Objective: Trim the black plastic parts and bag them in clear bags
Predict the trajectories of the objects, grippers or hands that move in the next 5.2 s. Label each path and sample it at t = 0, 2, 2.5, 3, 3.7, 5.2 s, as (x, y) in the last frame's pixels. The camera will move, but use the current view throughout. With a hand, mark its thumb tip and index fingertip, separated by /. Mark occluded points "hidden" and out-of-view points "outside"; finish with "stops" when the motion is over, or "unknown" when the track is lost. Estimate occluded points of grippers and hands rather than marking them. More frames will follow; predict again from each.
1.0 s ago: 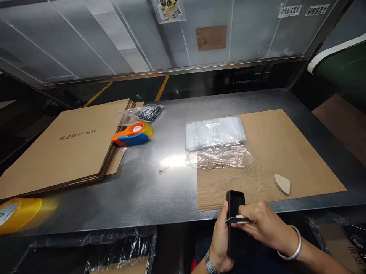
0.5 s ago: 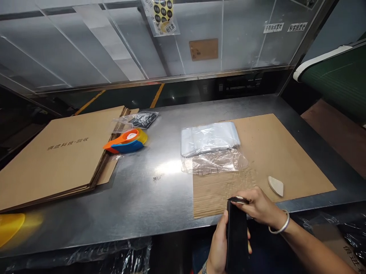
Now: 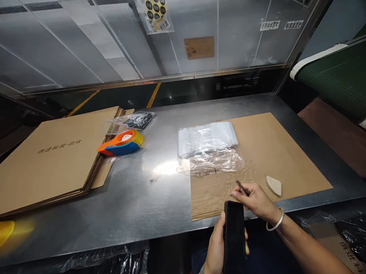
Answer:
black plastic part: (234, 234) (229, 227) (226, 225) (222, 223) (227, 230) (229, 225)
cream-handled trimming knife: (244, 190) (244, 197) (242, 195) (244, 221) (245, 196) (239, 219)
left hand: (223, 210)/(248, 237) (217, 223)/(224, 222) unknown
right hand: (232, 193)/(239, 201) (230, 196)/(235, 208) (231, 203)/(236, 208) (236, 237)/(230, 199) (234, 200)/(233, 205) (241, 222)/(233, 214)

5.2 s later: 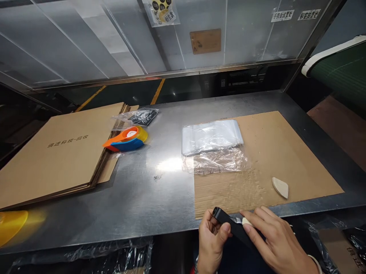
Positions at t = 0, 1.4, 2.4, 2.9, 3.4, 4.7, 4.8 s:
black plastic part: (234, 228) (242, 238) (220, 219) (221, 226) (223, 238) stops
cream-handled trimming knife: (245, 221) (247, 224) (250, 185) (290, 217) stops
small clear plastic bag: hidden hidden hidden hidden (221, 169) (222, 191) (222, 192)
left hand: (229, 223)/(223, 219) (235, 229)/(227, 223) (212, 208)/(227, 213) unknown
right hand: (247, 225)/(238, 217) (247, 224)/(237, 213) (251, 183)/(244, 180) unknown

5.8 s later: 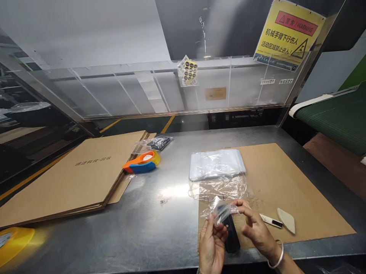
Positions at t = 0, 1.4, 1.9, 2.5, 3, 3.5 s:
black plastic part: (230, 230) (230, 230) (230, 230) (230, 229) (228, 245) (224, 242)
small clear plastic bag: (221, 211) (229, 230) (214, 225) (209, 214) (212, 213) (214, 222)
left hand: (213, 215)/(215, 215) (233, 240)/(231, 248) (204, 220)/(207, 214) (207, 222)/(209, 216) (209, 223)/(212, 216) (214, 235)/(218, 227)
right hand: (242, 226)/(232, 215) (230, 241)/(236, 247) (226, 221)/(222, 220) (239, 234)/(241, 242) (238, 245)/(242, 259) (233, 241)/(233, 249)

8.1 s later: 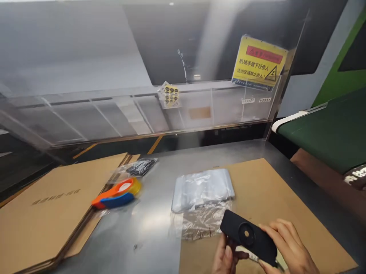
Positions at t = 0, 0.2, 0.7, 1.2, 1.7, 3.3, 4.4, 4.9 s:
black plastic part: (248, 235) (227, 272) outside outside outside outside hidden hidden
beige wedge-shaped pad: hidden (276, 259) (276, 259) (273, 252) (281, 253) outside outside outside
left hand: (222, 252)/(230, 231) (208, 267)/(219, 249) outside outside outside outside unknown
right hand: (264, 252)/(261, 227) outside/(241, 266) outside (268, 251)/(270, 236) (278, 250)/(280, 243) outside outside outside

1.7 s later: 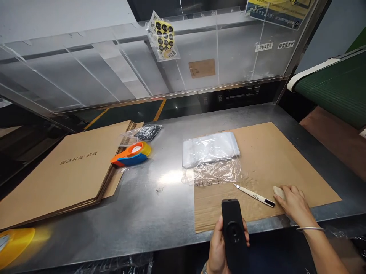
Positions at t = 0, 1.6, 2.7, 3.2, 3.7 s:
black plastic part: (234, 233) (248, 270) hidden hidden (246, 262)
beige wedge-shaped pad: (279, 193) (247, 240) (249, 224) (252, 243) (241, 221)
left hand: (222, 214)/(245, 224) (241, 252)/(242, 237) unknown
right hand: (276, 192)/(279, 188) (259, 254)/(240, 242) (255, 236)/(241, 221) (258, 250)/(241, 235) (247, 233)/(235, 220)

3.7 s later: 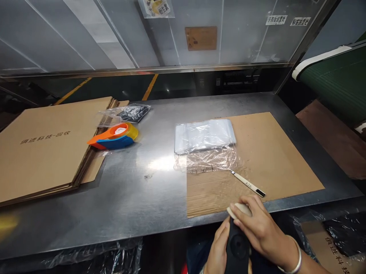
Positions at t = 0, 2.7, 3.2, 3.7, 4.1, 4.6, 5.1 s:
black plastic part: (238, 246) (241, 242) (229, 229) (231, 233) (233, 236) (230, 234) (218, 219)
beige wedge-shaped pad: (239, 211) (246, 195) (264, 173) (270, 177) stops
left hand: (229, 220)/(240, 212) (223, 217)/(247, 250) (215, 211)/(243, 231) (214, 226)/(242, 229) (228, 266)/(239, 230) (217, 220)/(238, 228) (210, 204)/(226, 210)
right hand: (242, 221)/(231, 209) (252, 206)/(238, 198) (263, 174)/(262, 168) (250, 202)/(244, 189) (244, 235)/(234, 222) (239, 213)/(236, 216) (235, 214)/(226, 212)

